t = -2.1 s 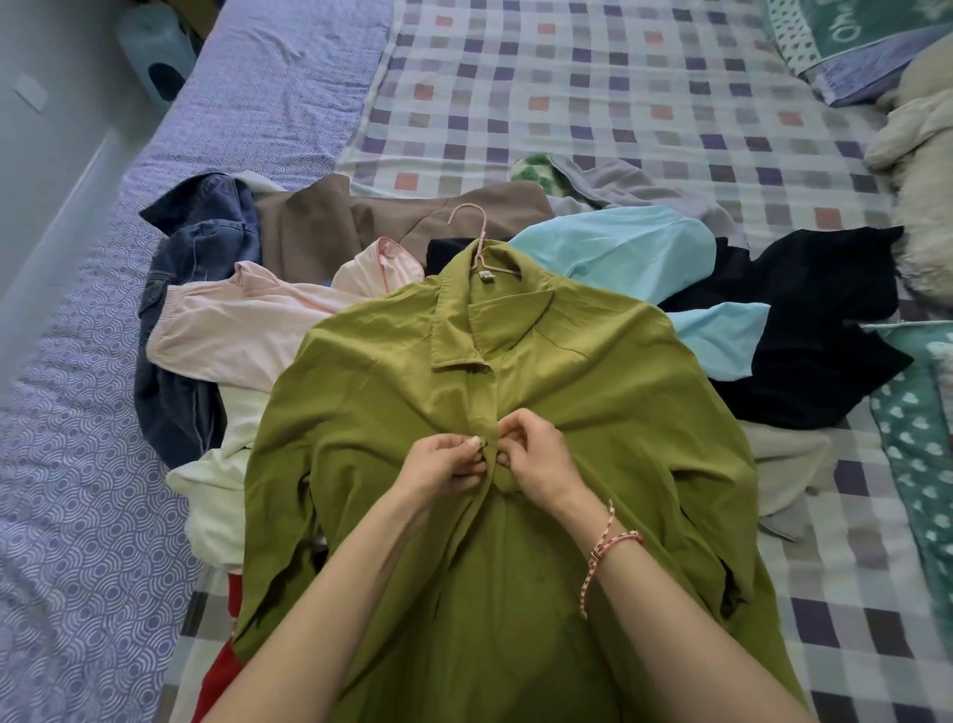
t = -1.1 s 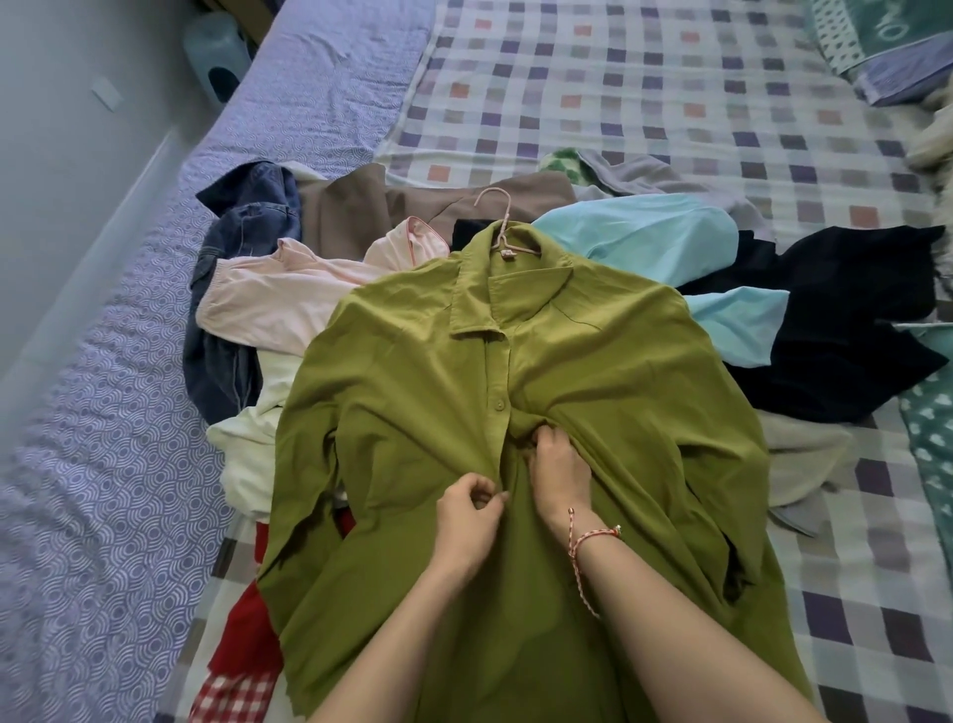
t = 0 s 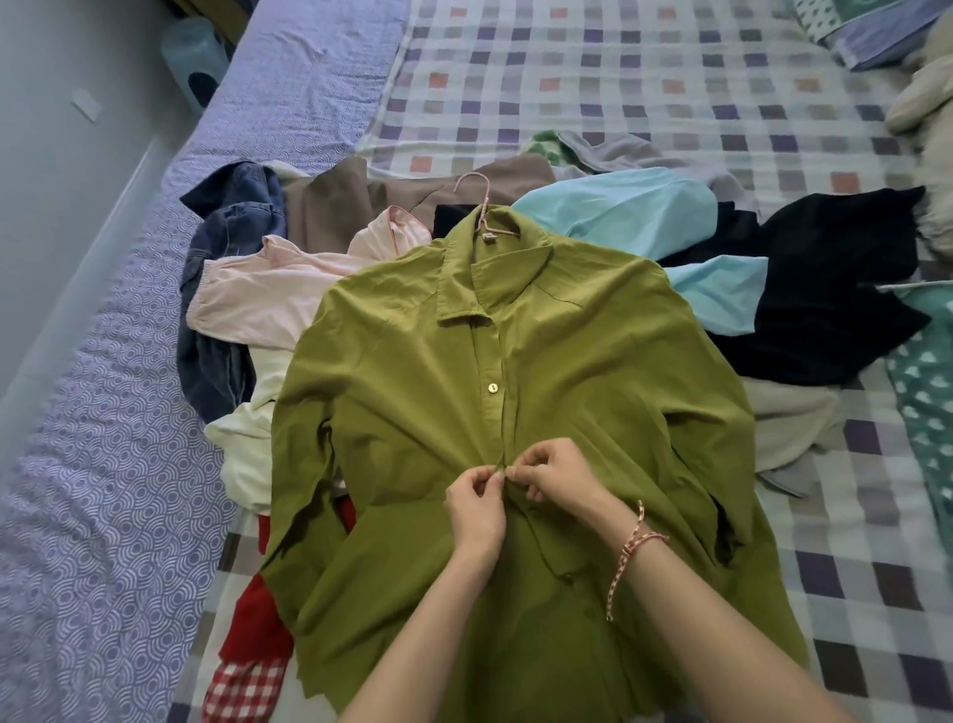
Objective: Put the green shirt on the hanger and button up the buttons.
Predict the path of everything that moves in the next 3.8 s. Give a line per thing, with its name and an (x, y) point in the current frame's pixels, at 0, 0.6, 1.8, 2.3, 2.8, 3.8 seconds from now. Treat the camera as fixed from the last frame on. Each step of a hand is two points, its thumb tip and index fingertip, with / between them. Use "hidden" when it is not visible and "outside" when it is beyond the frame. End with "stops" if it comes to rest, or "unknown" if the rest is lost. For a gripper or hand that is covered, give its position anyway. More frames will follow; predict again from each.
left hand: (495, 469)/(493, 464) (509, 472)/(512, 476) (490, 467)/(495, 472) (486, 465)/(492, 467) (508, 499)/(496, 497) (527, 548)/(522, 566)
right hand: (508, 470)/(514, 477) (518, 467)/(519, 475) (514, 469)/(506, 473) (539, 457)/(536, 465) (546, 495)/(545, 477) (533, 543)/(535, 548)

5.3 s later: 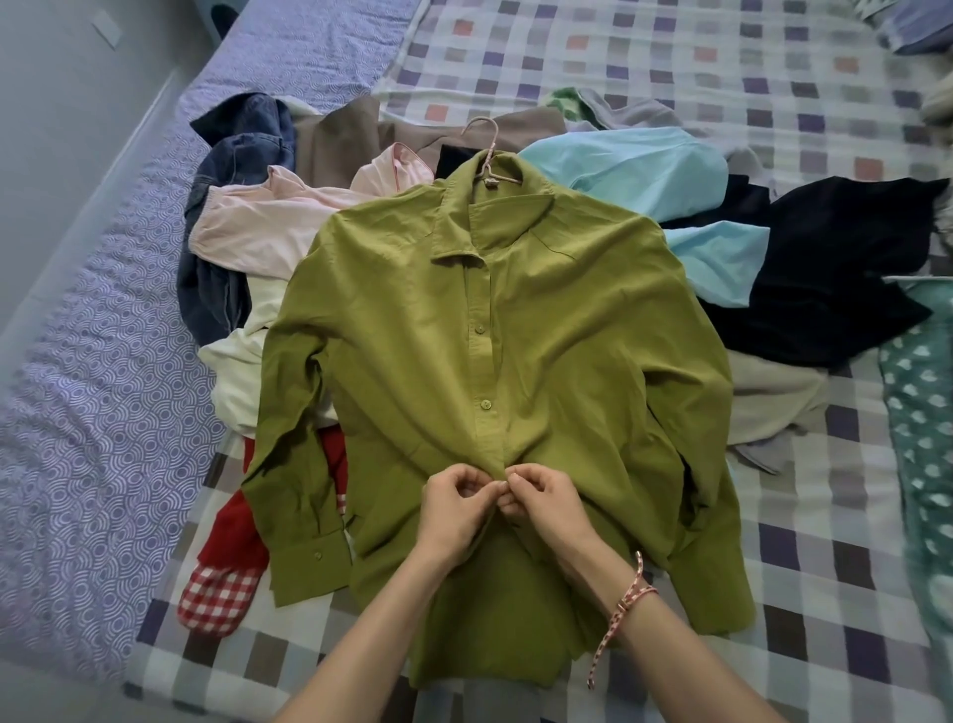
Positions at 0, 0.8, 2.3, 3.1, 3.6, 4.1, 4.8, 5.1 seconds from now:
green button-up shirt: (499, 388) (494, 384) (496, 392) (498, 410) (507, 419) (510, 418) stops
left hand: (503, 482)/(495, 487) (481, 462)/(484, 471) (480, 534)/(488, 543) (485, 570)/(483, 596) (511, 579)/(518, 594) (511, 580)/(516, 580) (530, 583)/(529, 590) (520, 568)/(524, 570)
right hand: (506, 474)/(498, 474) (496, 474)/(507, 463) (497, 555)/(500, 544) (515, 564)/(515, 569) (520, 583)/(517, 580) (527, 581)/(521, 579) (533, 576)/(523, 578) (534, 546)/(538, 556)

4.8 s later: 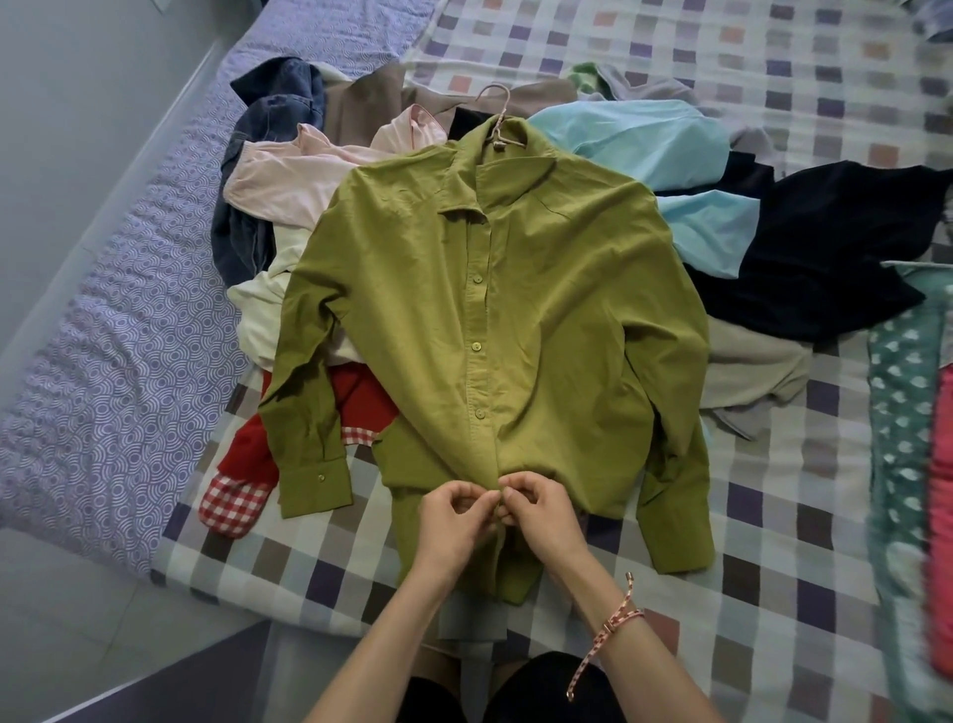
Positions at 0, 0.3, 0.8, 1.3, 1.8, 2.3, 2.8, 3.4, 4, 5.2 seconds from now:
green button-up shirt: (496, 346) (493, 343) (490, 338) (492, 336) (493, 335) (491, 337) (493, 346) (494, 363) (492, 370) (501, 370)
left hand: (498, 490)/(496, 496) (491, 479)/(495, 481) (490, 478)/(493, 483) (488, 468)/(497, 471) (494, 468)/(501, 471) (521, 513)/(493, 460) (482, 468)/(479, 464) (480, 512)/(483, 506) (463, 531)/(478, 532) (473, 522)/(490, 512)
right hand: (502, 487)/(492, 485) (505, 462)/(507, 468) (506, 474)/(506, 467) (503, 465)/(518, 458) (516, 473)/(525, 460) (509, 462)/(522, 448) (504, 519)/(497, 514) (488, 512)/(500, 505) (533, 502)/(530, 496) (499, 532)/(502, 542)

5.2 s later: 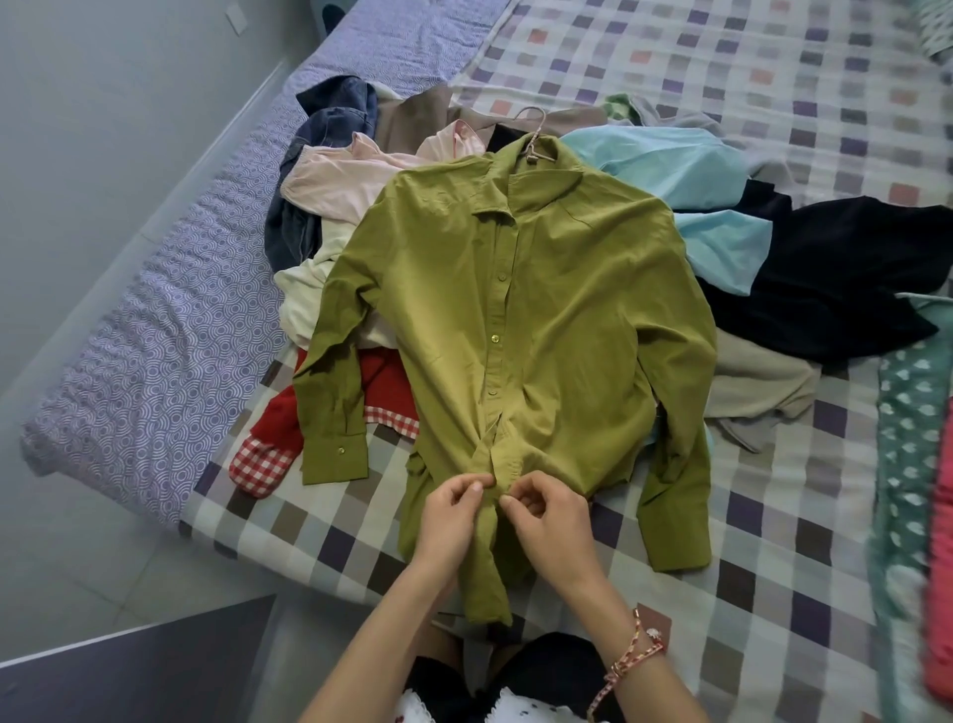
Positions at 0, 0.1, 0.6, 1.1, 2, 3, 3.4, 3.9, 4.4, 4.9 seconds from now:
green button-up shirt: (517, 346) (516, 345) (513, 348) (513, 348) (510, 345) (511, 342) (512, 337) (503, 308) (512, 279) (452, 232)
pink wire hanger: (530, 148) (530, 148) (530, 148) (530, 148) (530, 148) (530, 148) (530, 148) (530, 148) (530, 142) (436, 66)
left hand: (480, 482)/(496, 474) (473, 486)/(467, 462) (482, 511)/(494, 533) (487, 509)/(491, 509) (497, 508)/(504, 507) (496, 498)/(497, 505) (473, 503)/(471, 504) (445, 242)/(446, 244) (466, 155)/(453, 162) (303, 155)/(322, 163)
right hand: (502, 492)/(505, 500) (507, 492)/(508, 504) (488, 517)/(497, 532) (499, 510)/(503, 526) (502, 494)/(497, 512) (514, 489)/(502, 503) (509, 489)/(507, 503) (553, 253)/(548, 264) (526, 152)/(537, 158) (412, 81)/(441, 109)

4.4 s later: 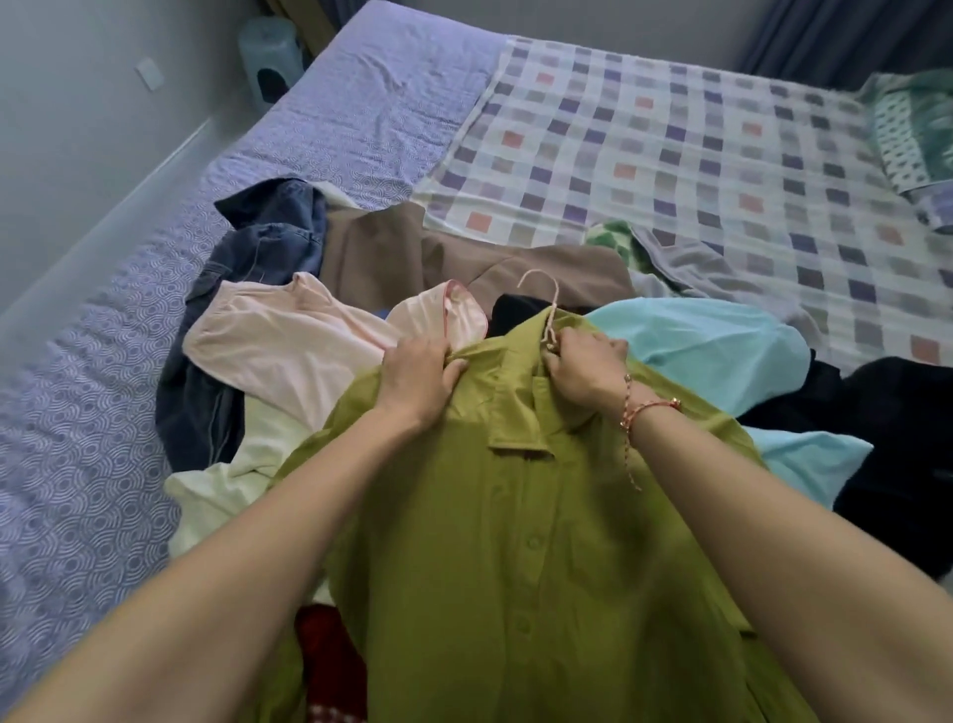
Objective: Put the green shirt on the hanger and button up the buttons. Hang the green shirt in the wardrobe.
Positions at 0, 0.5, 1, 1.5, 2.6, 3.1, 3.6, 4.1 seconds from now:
green button-up shirt: (543, 552) outside hidden hidden hidden hidden hidden hidden
pink wire hanger: (549, 328) (490, 396) hidden hidden hidden hidden hidden hidden
left hand: (463, 348)/(441, 348) (176, 534)/(225, 503) unknown
right hand: (546, 344)/(557, 344) (432, 421)/(493, 475) unknown

